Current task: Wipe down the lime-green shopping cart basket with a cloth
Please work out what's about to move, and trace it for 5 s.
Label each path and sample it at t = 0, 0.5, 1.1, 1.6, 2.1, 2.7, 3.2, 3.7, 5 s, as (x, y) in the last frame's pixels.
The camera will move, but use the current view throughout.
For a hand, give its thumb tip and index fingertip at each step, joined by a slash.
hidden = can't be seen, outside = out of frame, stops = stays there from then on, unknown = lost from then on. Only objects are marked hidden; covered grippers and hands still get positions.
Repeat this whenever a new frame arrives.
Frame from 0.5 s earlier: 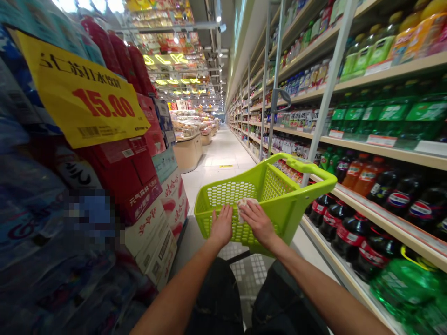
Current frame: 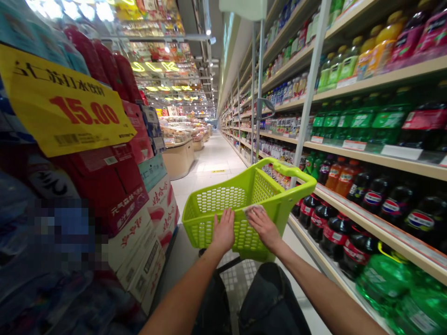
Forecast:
small whitish cloth: (253, 211) (268, 222) (279, 207) (251, 203) (232, 213) (214, 227) (214, 212) (197, 221) (239, 215)
left hand: (229, 232)/(233, 212) (242, 230)/(245, 210) (238, 230)/(241, 208) (222, 232)/(224, 211) (207, 234)/(210, 214) (213, 231)/(215, 224) (198, 230)/(201, 219) (181, 237)/(187, 217) (210, 231)/(218, 212)
right hand: (256, 228)/(247, 224) (270, 228)/(261, 225) (287, 218)/(276, 211) (258, 219)/(248, 213) (236, 221)/(227, 218) (220, 225)/(210, 218) (219, 226)/(209, 221) (199, 237)/(193, 233) (239, 229)/(232, 226)

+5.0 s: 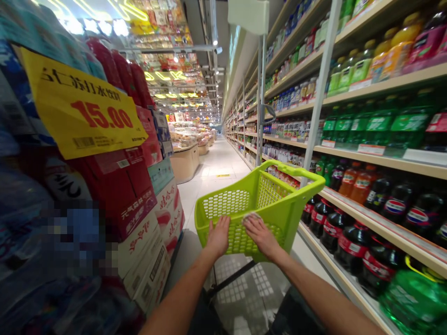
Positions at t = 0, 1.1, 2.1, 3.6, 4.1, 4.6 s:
lime-green shopping cart: (253, 210) (252, 212) (250, 205) (245, 193) (241, 191) (242, 191)
small whitish cloth: (250, 221) (282, 186) (259, 200) (246, 215) (256, 213) (265, 212)
left hand: (221, 236)/(228, 217) (221, 236)/(228, 216) (222, 238)/(221, 218) (231, 221)/(237, 207) (233, 222)/(240, 211) (235, 224)/(241, 212)
right hand: (251, 235)/(243, 232) (290, 198)/(279, 192) (259, 207)/(252, 204) (245, 219)/(241, 213) (258, 226)/(253, 218) (266, 224)/(262, 217)

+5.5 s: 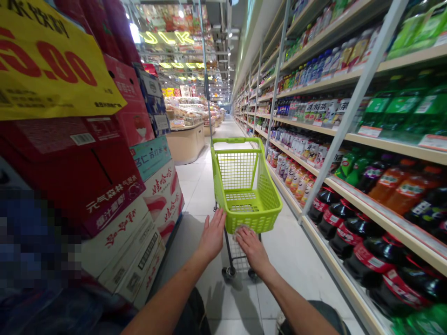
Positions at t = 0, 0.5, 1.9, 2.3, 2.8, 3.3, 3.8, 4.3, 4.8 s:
small whitish cloth: (240, 233) (251, 225) (266, 209) (259, 209) (254, 212) (252, 211) (251, 217) (233, 208) (239, 211)
left hand: (215, 233)/(224, 214) (221, 231)/(230, 212) (231, 226)/(237, 210) (231, 229)/(237, 212) (224, 226)/(232, 210) (226, 228)/(233, 210) (244, 225)/(249, 205) (239, 214)/(244, 208) (242, 216)/(247, 210)
right hand: (243, 240)/(234, 232) (254, 235)/(247, 225) (262, 218)/(257, 211) (260, 217)/(254, 209) (258, 220)/(249, 213) (255, 223)/(246, 214) (256, 224)/(252, 205) (277, 225)/(269, 211) (274, 229)/(264, 214)

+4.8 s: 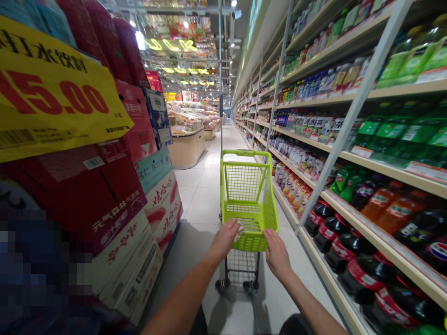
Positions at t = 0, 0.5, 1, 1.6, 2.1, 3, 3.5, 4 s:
lime-green shopping cart: (248, 203) (248, 203) (247, 203) (248, 207) (253, 215) (247, 216) (238, 216) (234, 219)
small whitish cloth: (237, 229) (234, 230) (243, 234) (247, 219) (245, 215) (224, 208) (208, 208) (235, 223)
left hand: (240, 234)/(245, 228) (233, 237)/(239, 230) (243, 235)/(243, 237) (249, 223)/(251, 220) (247, 219)/(250, 214) (222, 209)/(227, 202) (208, 209)/(213, 202) (231, 222)/(236, 217)
right hand: (271, 248)/(261, 233) (269, 249)/(262, 234) (282, 248)/(269, 228) (271, 250)/(268, 252) (290, 245)/(288, 250) (278, 239)/(273, 234) (272, 239)/(267, 232) (284, 246)/(280, 231)

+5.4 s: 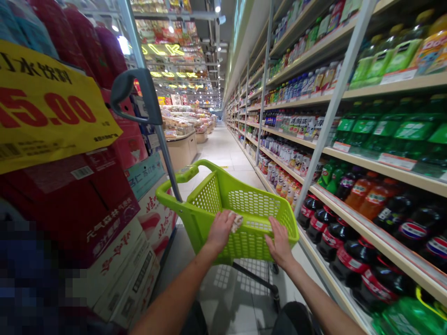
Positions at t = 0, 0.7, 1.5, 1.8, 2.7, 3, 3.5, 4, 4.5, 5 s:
small whitish cloth: (235, 222) (276, 231) (265, 223) (301, 228) (290, 222) (268, 221) (267, 219) (259, 215) (267, 217) (251, 215)
left hand: (230, 224)/(236, 215) (224, 219)/(225, 212) (237, 217)/(232, 218) (236, 217)/(232, 218) (232, 216)/(234, 211) (234, 218)/(236, 210) (224, 221)/(228, 207) (215, 219)/(218, 204) (203, 219)/(207, 202) (188, 217)/(190, 200)
right hand: (264, 235)/(263, 217) (278, 239)/(269, 227) (273, 233)/(265, 226) (298, 233)/(291, 225) (292, 233)/(284, 218) (282, 233)/(272, 219) (280, 232)/(269, 218) (266, 228)/(256, 214) (268, 225)/(260, 213) (252, 221)/(244, 209)

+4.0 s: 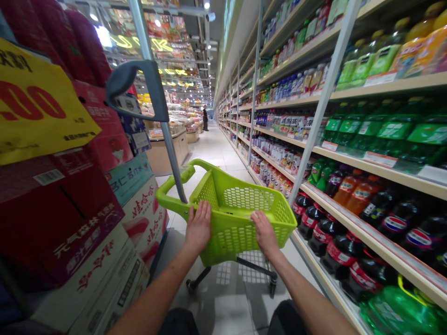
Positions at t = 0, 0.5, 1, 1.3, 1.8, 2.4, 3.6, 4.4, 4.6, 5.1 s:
small whitish cloth: (254, 217) (262, 218) (246, 217) (206, 208) (226, 215) (260, 217) (256, 217) (246, 217) (250, 214) (241, 214)
left hand: (208, 222)/(212, 206) (196, 224)/(200, 206) (180, 222)/(181, 204) (182, 219)/(184, 200) (197, 224)/(201, 205) (218, 229)/(222, 212) (222, 230)/(225, 213) (218, 228)/(222, 212) (210, 227)/(214, 210) (195, 226)/(200, 208)
right hand: (261, 230)/(251, 216) (263, 226)/(254, 214) (247, 223)/(239, 211) (211, 215)/(202, 203) (237, 224)/(226, 214) (269, 228)/(258, 217) (269, 229)/(258, 218) (255, 227)/(246, 215) (256, 226)/(246, 213) (243, 225)/(233, 212)

